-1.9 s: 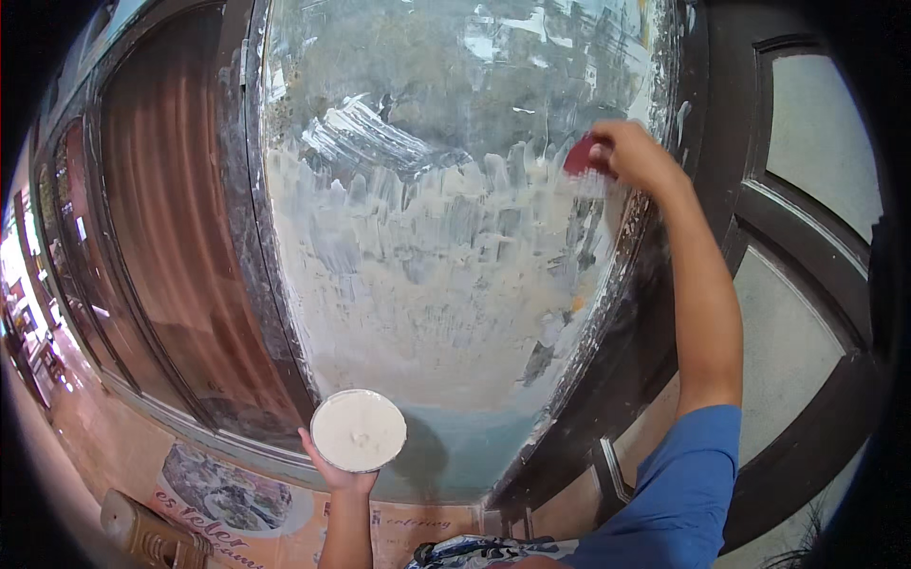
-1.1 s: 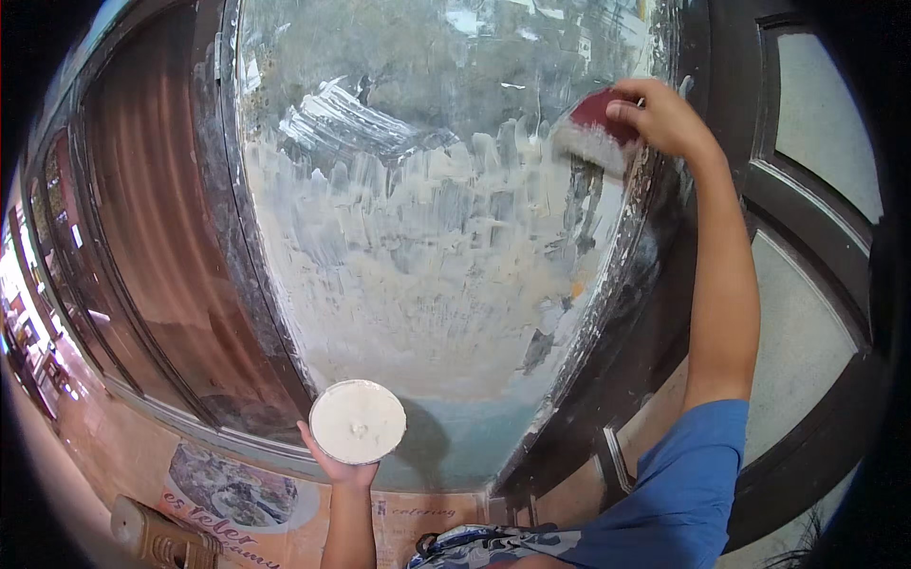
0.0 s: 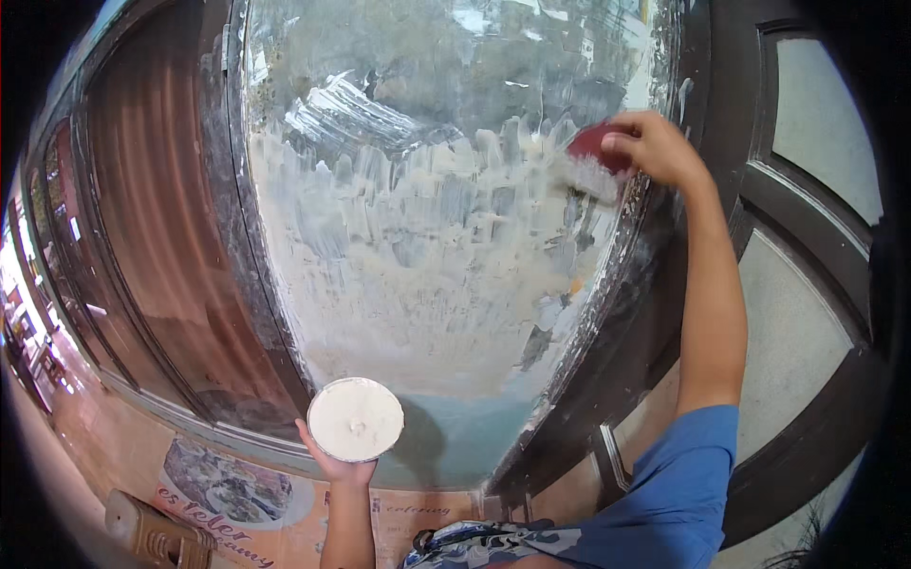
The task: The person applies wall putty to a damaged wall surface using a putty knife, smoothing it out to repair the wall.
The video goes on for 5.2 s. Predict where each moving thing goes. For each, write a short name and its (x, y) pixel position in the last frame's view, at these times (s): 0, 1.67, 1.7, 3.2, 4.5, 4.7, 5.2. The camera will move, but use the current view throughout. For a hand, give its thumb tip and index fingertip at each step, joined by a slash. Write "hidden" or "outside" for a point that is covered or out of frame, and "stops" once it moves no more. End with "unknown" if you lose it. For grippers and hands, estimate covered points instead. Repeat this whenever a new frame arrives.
red putty scraper: (594, 159) (603, 128) (601, 135) (442, 452) (447, 456) (419, 458) (364, 422)
round tub of white putty: (354, 420) (352, 429) (352, 429) (353, 445) (341, 443) (343, 441) (307, 410)
right hand: (604, 148)/(606, 143) (623, 114)/(623, 111) (621, 123)/(620, 121) (458, 433)/(452, 429) (464, 428)/(463, 403) (434, 425)/(423, 411) (382, 392)/(370, 390)

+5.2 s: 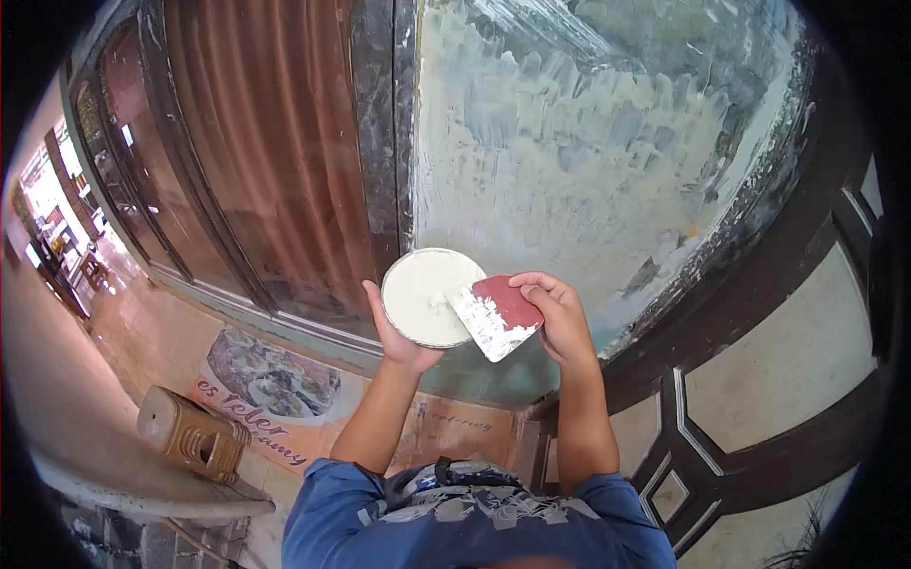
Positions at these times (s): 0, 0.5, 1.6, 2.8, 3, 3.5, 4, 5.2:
red putty scraper: (495, 316) (500, 314) (531, 321) (671, 275) (685, 225) (712, 153) (713, 157) (733, 100)
round tub of white putty: (433, 297) (438, 291) (455, 308) (488, 315) (494, 307) (490, 284) (497, 283) (476, 278)
left hand: (365, 283)/(433, 258) (368, 267)/(443, 248) (389, 279)/(463, 264) (421, 281)/(495, 273) (430, 273)/(506, 267) (425, 251)/(500, 245) (432, 250)/(506, 246) (412, 251)/(478, 241)
right hand: (521, 287)/(508, 284) (528, 281)/(516, 282) (556, 292)/(546, 293) (679, 285)/(669, 268) (699, 245)/(690, 234) (728, 167)/(717, 168) (727, 174)/(717, 175) (744, 78)/(733, 70)

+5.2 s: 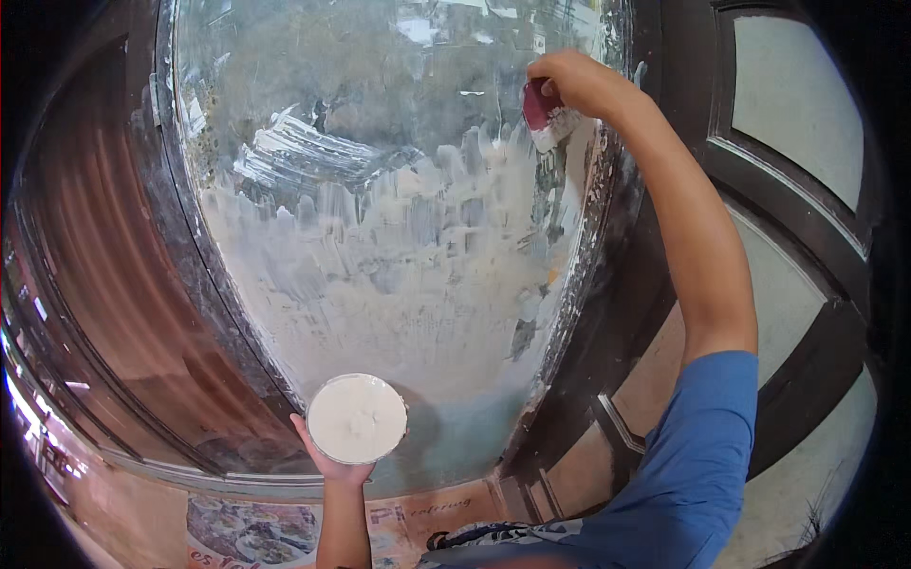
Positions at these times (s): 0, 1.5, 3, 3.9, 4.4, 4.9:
red putty scraper: (547, 117) (545, 121) (549, 93) (442, 465) (432, 480) (447, 465)
round tub of white putty: (356, 418) (377, 418) (379, 426) (383, 457) (372, 468) (375, 464)
left hand: (290, 417)/(344, 383) (313, 417)/(364, 386) (313, 427)/(367, 393) (319, 456)/(371, 423) (308, 466)/(361, 433) (312, 463)/(362, 430)
right hand: (552, 84)/(538, 82) (550, 90)/(542, 83) (570, 74)/(567, 61) (457, 428)/(451, 441) (447, 446)/(446, 464) (462, 430)/(453, 445)

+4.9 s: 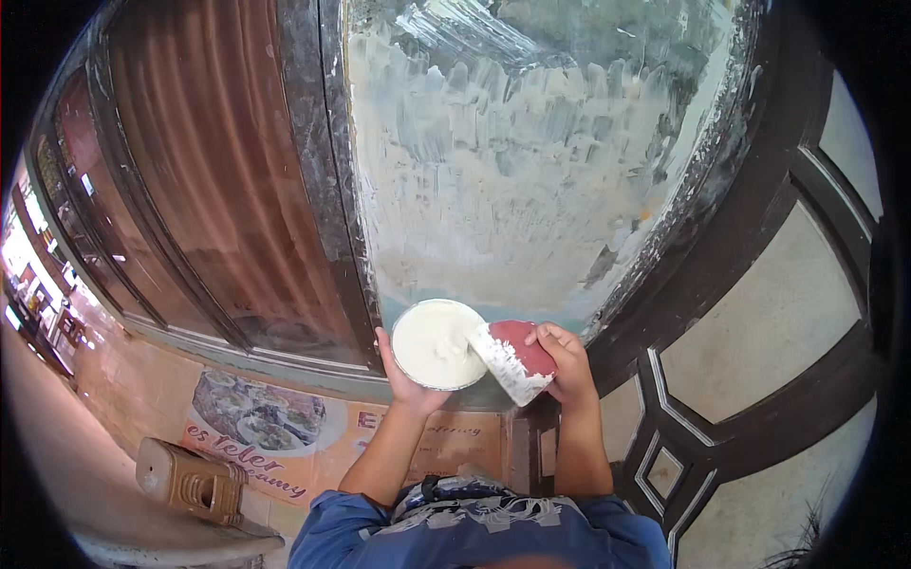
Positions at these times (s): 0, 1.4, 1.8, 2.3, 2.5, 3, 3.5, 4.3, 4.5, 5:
red putty scraper: (514, 360) (608, 158) (493, 34) (410, 7) (388, 0) outside outside outside outside outside
round tub of white putty: (440, 344) (443, 305) (361, 289) (301, 276) (289, 272) (279, 274) (282, 274) (279, 282) stops
left hand: (376, 329)/(436, 307) (369, 312)/(426, 267) (290, 309)/(341, 252) (236, 292)/(282, 242) (227, 286)/(275, 236) (221, 287)/(267, 239) (223, 284)/(269, 239) (220, 294)/(267, 247) stops
right hand: (539, 328)/(525, 341) (628, 138)/(606, 125) (511, 2)/(519, 6) outside outside outside outside outside outside outside

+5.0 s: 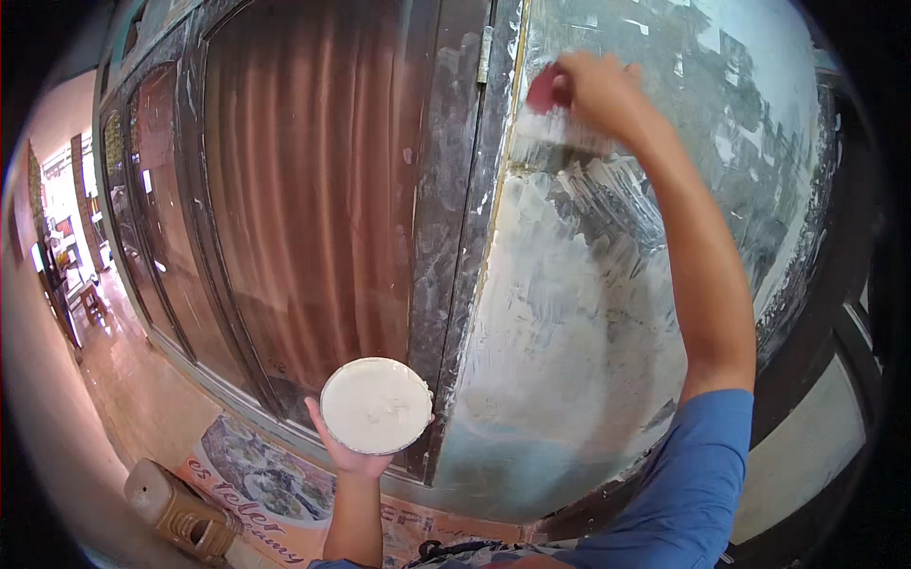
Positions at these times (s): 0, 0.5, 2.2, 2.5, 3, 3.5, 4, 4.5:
red putty scraper: (554, 108) (563, 69) (636, 124) (668, 130) (745, 170) (641, 422) (642, 415) (652, 379)
round tub of white putty: (376, 405) (379, 407) (414, 419) (466, 425) (501, 441) (579, 430) stops
left hand: (307, 401)/(366, 367) (309, 402)/(364, 370) (344, 411)/(400, 381) (399, 414)/(459, 387) (437, 435)/(494, 403) (524, 412)/(583, 389) (531, 416)/(587, 395) (519, 418)/(582, 396)
right hand: (567, 72)/(570, 70) (579, 42)/(578, 39) (667, 92)/(671, 99) (698, 122)/(699, 129) (767, 165)/(769, 171) (647, 382)/(641, 384) (643, 382)/(639, 386) (641, 356)/(636, 377)

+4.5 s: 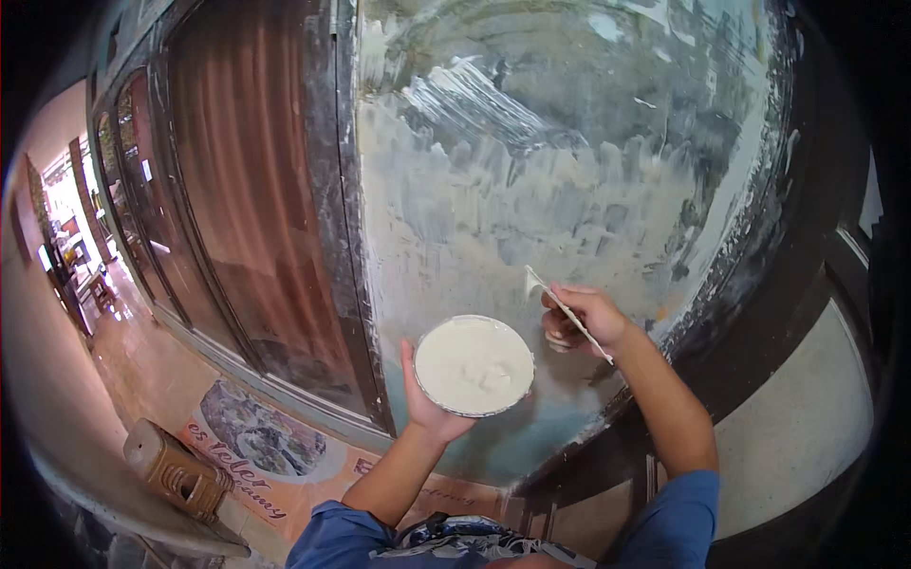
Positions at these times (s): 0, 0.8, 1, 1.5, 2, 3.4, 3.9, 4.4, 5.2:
red putty scraper: (567, 310) (478, 132) (439, 72) (440, 34) (416, 69) (416, 107) (435, 72) (448, 28) (413, 75)
round tub of white putty: (473, 366) (385, 329) (360, 321) (329, 315) (320, 314) (316, 329) (318, 332) (318, 333) (304, 334)
left hand: (400, 341)/(477, 323) (319, 314)/(385, 289) (297, 311)/(356, 283) (272, 308)/(322, 278) (266, 309)/(313, 280) (262, 324)/(312, 294) (264, 326)/(312, 296) (262, 328)/(308, 298) (252, 328)/(296, 299)
right hand: (551, 281)/(544, 305) (503, 68)/(495, 86) (442, 21)/(454, 30) (444, 0)/outside (425, 29)/(439, 28) (427, 59)/(441, 54) (440, 32)/(444, 27) outside (418, 36)/(420, 29)

